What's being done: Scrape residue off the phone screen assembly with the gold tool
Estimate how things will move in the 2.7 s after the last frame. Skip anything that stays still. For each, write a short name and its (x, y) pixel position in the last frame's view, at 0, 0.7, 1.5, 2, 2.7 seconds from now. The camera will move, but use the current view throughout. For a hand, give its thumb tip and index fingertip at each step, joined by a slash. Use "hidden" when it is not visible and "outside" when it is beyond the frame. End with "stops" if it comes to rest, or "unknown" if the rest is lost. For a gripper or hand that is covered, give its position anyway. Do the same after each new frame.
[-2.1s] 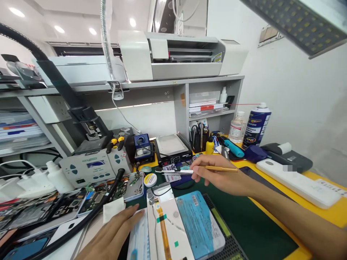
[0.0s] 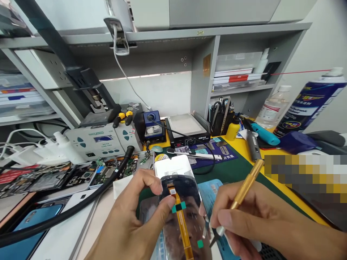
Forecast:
gold-handled craft knife: (241, 195) (234, 210) (235, 223) stops
left hand: (167, 196)/(156, 197) (171, 198)/(174, 198) (173, 196)/(176, 199) stops
right hand: (216, 213)/(220, 231) (206, 237)/(216, 244) (201, 240)/(216, 249) (203, 244)/(218, 250) (202, 247)/(217, 252)

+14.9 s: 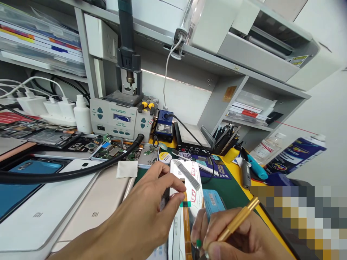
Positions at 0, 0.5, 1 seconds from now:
left hand: (182, 190)/(185, 198) (182, 190)/(184, 198) (178, 189)/(178, 189)

